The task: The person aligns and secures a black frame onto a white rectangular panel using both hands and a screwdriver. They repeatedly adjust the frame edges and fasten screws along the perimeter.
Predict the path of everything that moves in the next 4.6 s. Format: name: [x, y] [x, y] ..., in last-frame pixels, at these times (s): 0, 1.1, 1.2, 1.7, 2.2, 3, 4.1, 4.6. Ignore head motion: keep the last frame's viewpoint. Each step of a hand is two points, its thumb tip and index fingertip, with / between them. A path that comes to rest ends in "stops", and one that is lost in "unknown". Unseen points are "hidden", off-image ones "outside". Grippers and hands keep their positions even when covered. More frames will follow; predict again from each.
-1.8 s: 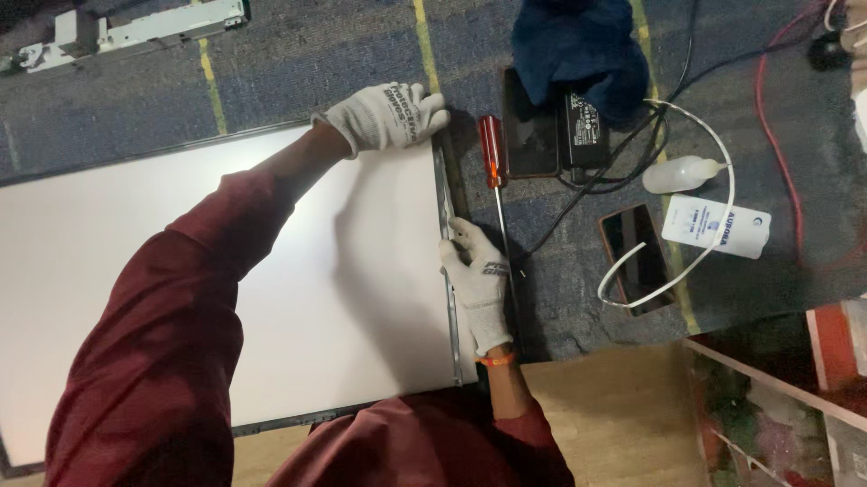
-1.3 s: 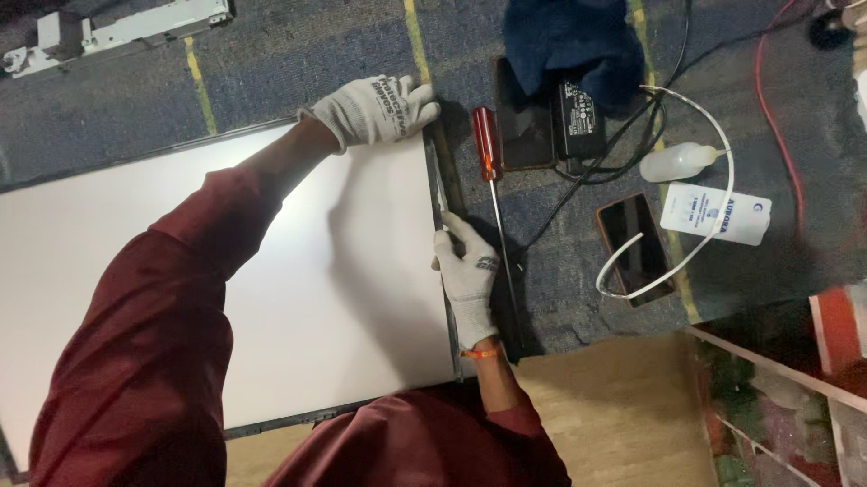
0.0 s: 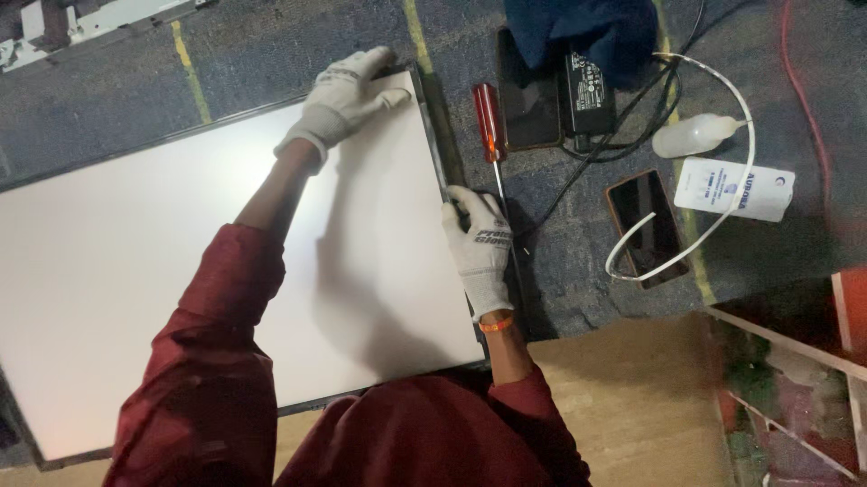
black frame strip: [450, 214] [464, 242] [463, 258] [463, 283] [458, 284] [461, 280] [465, 278] [469, 276]
white rectangular panel: [224, 257] [246, 294] [255, 305] [296, 322] [297, 314] [292, 342] [291, 347] [293, 356]
left hand: [410, 92]/[390, 56] [450, 347]/[463, 327] [448, 331]/[473, 310] [479, 382]/[465, 353] [469, 362]/[463, 355] [474, 367]/[464, 346] [475, 364]/[463, 341] [478, 361]/[466, 336]
right hand: [447, 205]/[452, 186] [482, 348]/[498, 324] [482, 341]/[495, 321] [506, 339]/[498, 324] [469, 347]/[475, 317] [475, 340]/[476, 322] [471, 308]/[472, 294] [475, 301]/[475, 293]

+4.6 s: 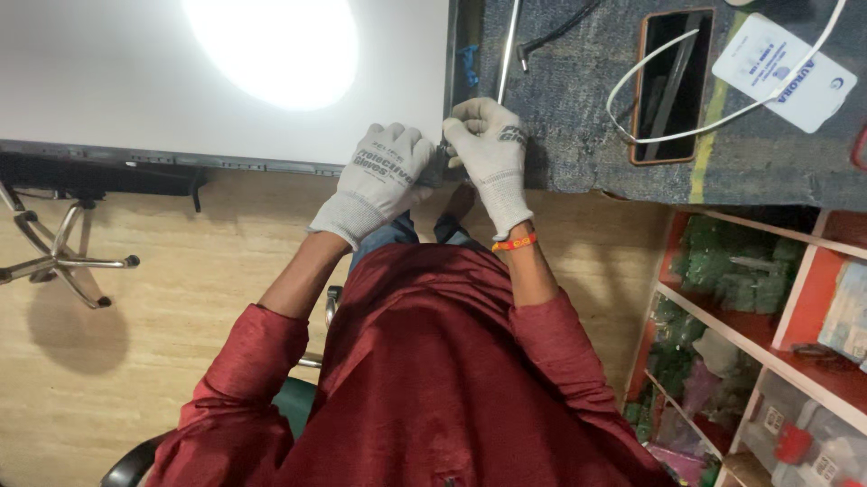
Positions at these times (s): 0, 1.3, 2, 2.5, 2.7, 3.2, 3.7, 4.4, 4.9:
black frame strip: [451, 74] [454, 78] [453, 72] [455, 73] [454, 66] outside outside [446, 2] [445, 7]
white rectangular panel: [210, 68] [210, 78] [199, 55] [202, 47] [184, 32] outside outside outside outside
left hand: [428, 193]/[424, 156] [436, 193]/[430, 161] [433, 192]/[427, 152] [433, 185]/[426, 155] [425, 53]/[428, 23] [462, 76]/[491, 33] [445, 127]/[443, 110] [434, 160]/[440, 139] [435, 159]/[437, 139]
right hand: [447, 120]/[451, 116] [453, 124]/[459, 113] [449, 175]/[452, 154] [441, 182]/[444, 157] [436, 184]/[448, 151] [435, 184]/[435, 156] [432, 203]/[439, 177] [423, 200]/[427, 184] [402, 200]/[408, 195]

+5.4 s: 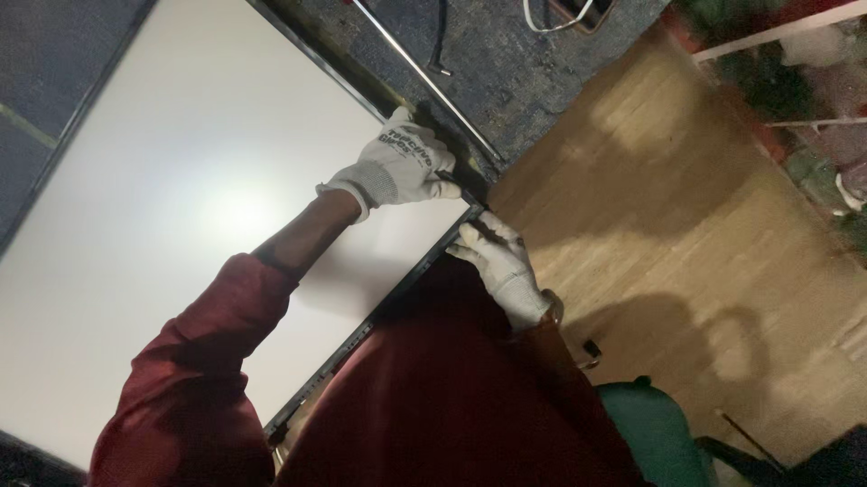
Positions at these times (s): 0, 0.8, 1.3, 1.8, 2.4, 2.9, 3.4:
black frame strip: [344, 85] [341, 86] [344, 87] [356, 99] [349, 90] [334, 74] [335, 79]
white rectangular panel: [203, 200] [202, 200] [206, 198] [205, 212] [207, 208] [199, 219] [195, 226]
left hand: [459, 196]/[441, 175] [457, 198]/[435, 178] [459, 196]/[435, 177] [458, 195]/[440, 171] [458, 196]/[438, 174] [442, 153]/[429, 140] [442, 174]/[440, 156]
right hand: [471, 225]/[463, 215] [478, 186]/[462, 193] [469, 208]/[460, 201] [442, 239]/[432, 228] [466, 223]/[458, 211] [485, 202]/[470, 190] [465, 198]/[474, 186]

